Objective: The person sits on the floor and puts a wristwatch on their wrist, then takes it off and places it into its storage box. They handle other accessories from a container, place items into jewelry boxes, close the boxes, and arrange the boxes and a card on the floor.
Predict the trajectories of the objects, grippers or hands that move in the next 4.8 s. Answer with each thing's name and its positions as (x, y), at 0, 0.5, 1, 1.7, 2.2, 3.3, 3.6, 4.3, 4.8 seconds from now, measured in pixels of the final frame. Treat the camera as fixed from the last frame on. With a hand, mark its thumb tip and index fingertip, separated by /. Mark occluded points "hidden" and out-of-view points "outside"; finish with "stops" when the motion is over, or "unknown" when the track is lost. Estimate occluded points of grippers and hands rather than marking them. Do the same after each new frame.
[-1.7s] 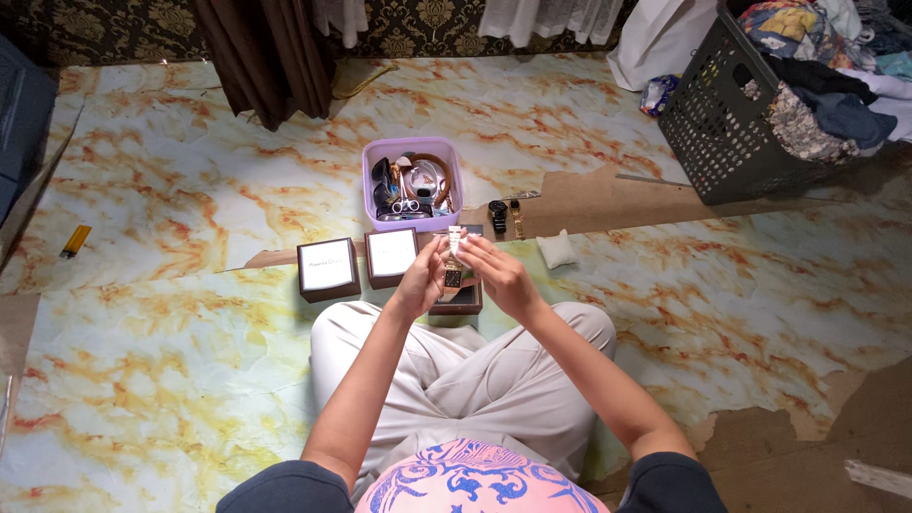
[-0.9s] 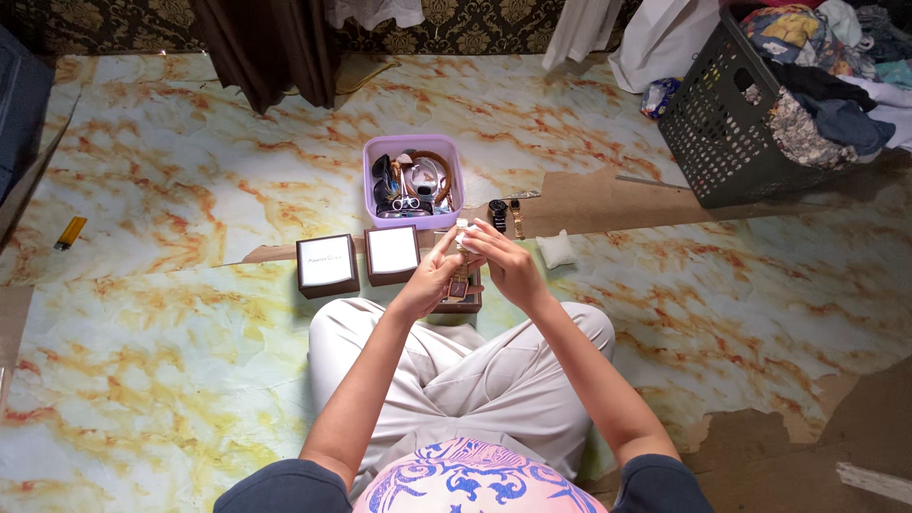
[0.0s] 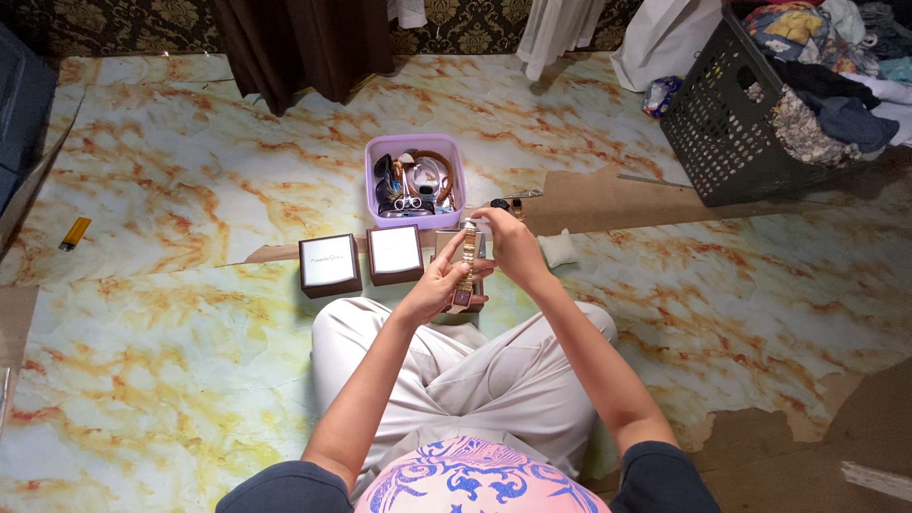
gold metal-band wristwatch: (463, 285) (460, 285) (458, 279) (451, 265) (461, 282) (451, 262) (449, 268) (456, 270) (465, 278)
small white wiping cloth: (475, 224) (486, 228) (453, 243) (457, 272) (455, 239) (456, 282) (473, 287) (473, 289) (484, 281)
left hand: (465, 261)/(464, 231) (462, 258)/(460, 226) (449, 250)/(449, 216) (430, 238)/(438, 215) (443, 246)/(459, 226) (442, 247)/(437, 215) (438, 246)/(428, 215) (450, 254)/(435, 218) (448, 255)/(452, 256)
right hand: (495, 231)/(477, 213) (498, 229)/(487, 217) (470, 265)/(451, 247) (472, 294)/(453, 280) (470, 263)/(456, 242) (477, 304)/(454, 291) (489, 293)/(477, 279) (464, 280)/(459, 273) (467, 287)/(468, 282)

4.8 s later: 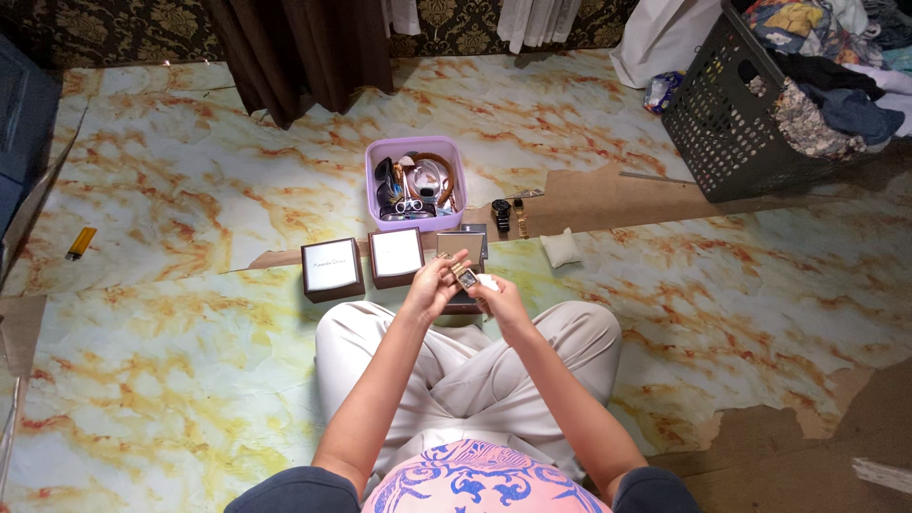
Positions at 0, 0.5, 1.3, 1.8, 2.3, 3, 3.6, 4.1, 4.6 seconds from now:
gold metal-band wristwatch: (467, 279) (474, 279) (462, 284) (458, 272) (466, 278) (469, 283) (467, 280) (474, 297) (454, 269)
small white wiping cloth: (487, 282) (484, 282) (470, 299) (487, 287) (468, 257) (467, 275) (462, 296) (474, 269) (452, 299)
left hand: (450, 257)/(455, 258) (471, 267)/(484, 270) (455, 264)/(465, 257) (445, 256)/(462, 242) (443, 247)/(483, 256) (443, 252)/(485, 258) (439, 244)/(488, 253) (452, 249)/(492, 266) (437, 243)/(472, 240)
right hand: (470, 288)/(471, 284) (478, 292)/(486, 284) (464, 309)/(463, 284) (483, 287)/(477, 287) (484, 266)/(474, 252) (483, 292)/(470, 274) (474, 307)/(460, 291) (485, 286)/(476, 267) (464, 312)/(451, 299)

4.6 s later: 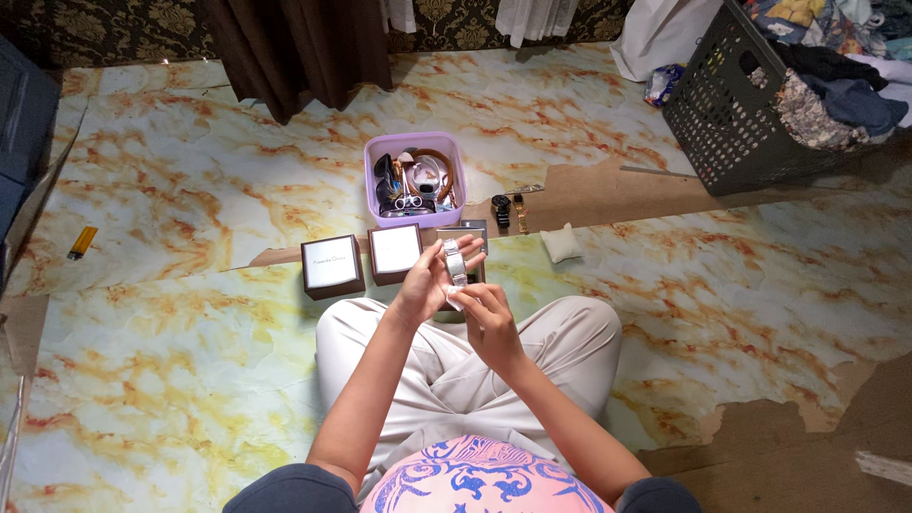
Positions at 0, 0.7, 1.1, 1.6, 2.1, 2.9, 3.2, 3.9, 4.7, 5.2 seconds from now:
gold metal-band wristwatch: (455, 265) (468, 288) (459, 268) (462, 267) (457, 265) (456, 276) stops
small white wiping cloth: (453, 295) (466, 263) (461, 285) (468, 287) (463, 288) (458, 255) (456, 255) (461, 246) (468, 237) (460, 250)
left hand: (438, 239)/(473, 236) (453, 249)/(482, 258) (441, 242)/(473, 240) (456, 252)/(471, 241) (448, 239)/(462, 230) (451, 236)/(475, 233) (447, 252)/(465, 239) (457, 260)/(464, 235) stops
right hand: (465, 307)/(452, 295) (477, 279)/(468, 264) (454, 298)/(460, 280) (461, 301)/(464, 279) (458, 298)/(459, 281) (469, 277)/(455, 257) (475, 272)/(453, 254) (479, 259)/(463, 241) (480, 250)/(468, 234) (474, 263)/(458, 248)

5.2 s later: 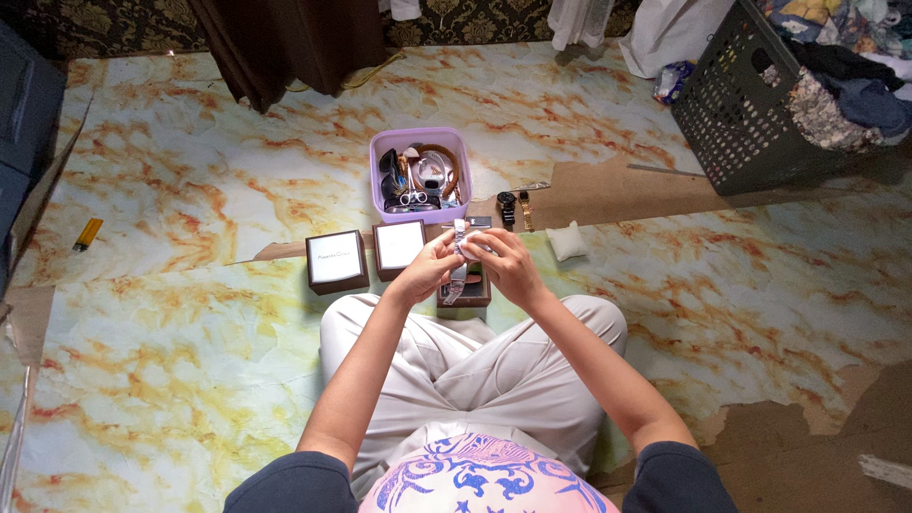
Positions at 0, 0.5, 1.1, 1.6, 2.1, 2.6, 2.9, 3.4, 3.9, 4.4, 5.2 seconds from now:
small white wiping cloth: (465, 247) (468, 231) (465, 247) (466, 246) (463, 240) (466, 221) (483, 218) (482, 219) (468, 227) (464, 230) (472, 256)
left hand: (464, 259)/(470, 225) (468, 266)/(476, 232) (466, 264)/(469, 231) (455, 247)/(463, 236) (452, 247)/(471, 222) (461, 251)/(464, 223) (457, 244)/(464, 224) (462, 243)/(474, 245) (461, 242)/(468, 234) (465, 246)/(473, 233) (453, 208)/(461, 188)
right hand: (478, 260)/(463, 245) (481, 243)/(470, 226) (478, 256)/(465, 239) (475, 254)/(465, 237) (473, 250)/(461, 235) (477, 235)/(467, 218) (487, 224)/(484, 214) (475, 215)/(471, 213) (480, 234)/(470, 217) (478, 236)/(465, 225) (469, 250)/(457, 251)

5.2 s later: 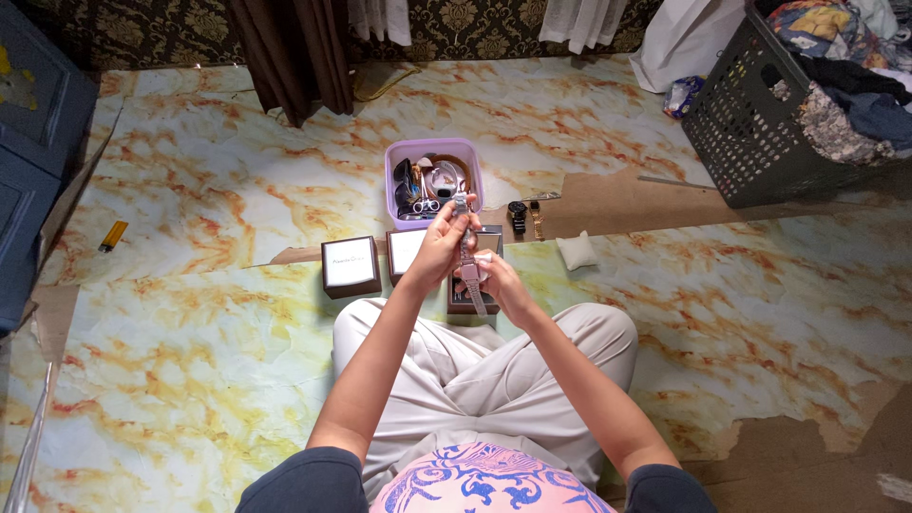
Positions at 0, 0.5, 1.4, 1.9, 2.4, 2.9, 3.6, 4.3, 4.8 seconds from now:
small white wiping cloth: (483, 264) (480, 277) (501, 239) (472, 274) (465, 299) (493, 279) (477, 275) (487, 289) (497, 270)
left hand: (465, 216)/(473, 197) (445, 193)/(448, 178) (473, 256)/(485, 260) (475, 248)/(497, 263) (475, 256)/(487, 248) (466, 249)/(480, 242) (468, 246)/(484, 240) (461, 244)/(476, 236) (469, 251)/(481, 244)
right hand: (480, 258)/(468, 259) (466, 282)/(462, 280) (482, 242)/(490, 256) (478, 283)/(481, 275) (476, 306)/(473, 296) (490, 280)/(484, 270) (487, 285)/(472, 265) (494, 297)/(483, 279) (492, 263)/(494, 257)

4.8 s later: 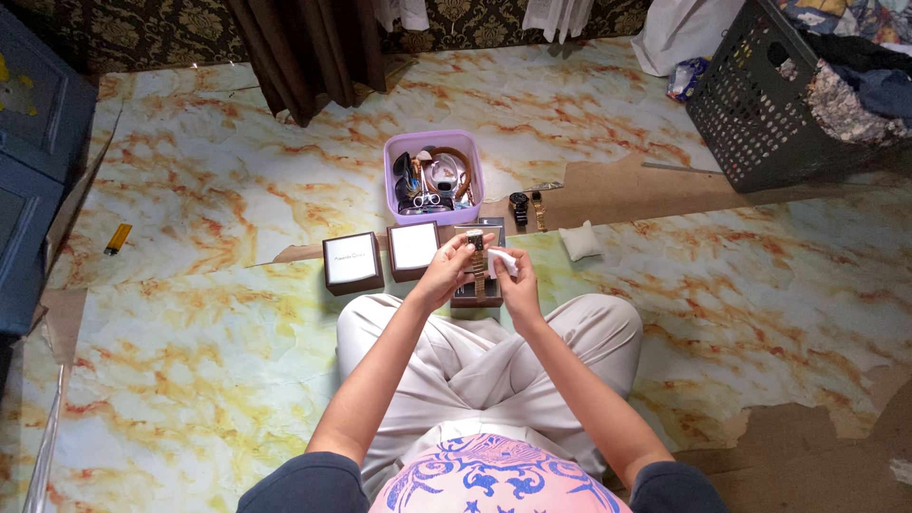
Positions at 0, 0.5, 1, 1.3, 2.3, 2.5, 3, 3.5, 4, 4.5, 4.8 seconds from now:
small white wiping cloth: (500, 262) (494, 263) (479, 266) (482, 268) (482, 284) (482, 288) (485, 296) (502, 260) (490, 259) stops
left hand: (471, 244)/(483, 236) (469, 242)/(482, 236) (469, 243)/(483, 235) (472, 245)/(484, 234) (469, 234)/(482, 221) (471, 233)/(484, 222) (473, 236)/(489, 228) (489, 264)/(496, 235) stops
right hand: (494, 255)/(497, 249) (487, 258)/(495, 255) (479, 263)/(481, 249) (472, 264)/(471, 253) (471, 277)/(467, 278) (474, 279)/(469, 279) (485, 275)/(476, 274) (508, 241)/(496, 239) (486, 243)/(482, 238) (494, 237)/(479, 235) (481, 247)/(474, 240)

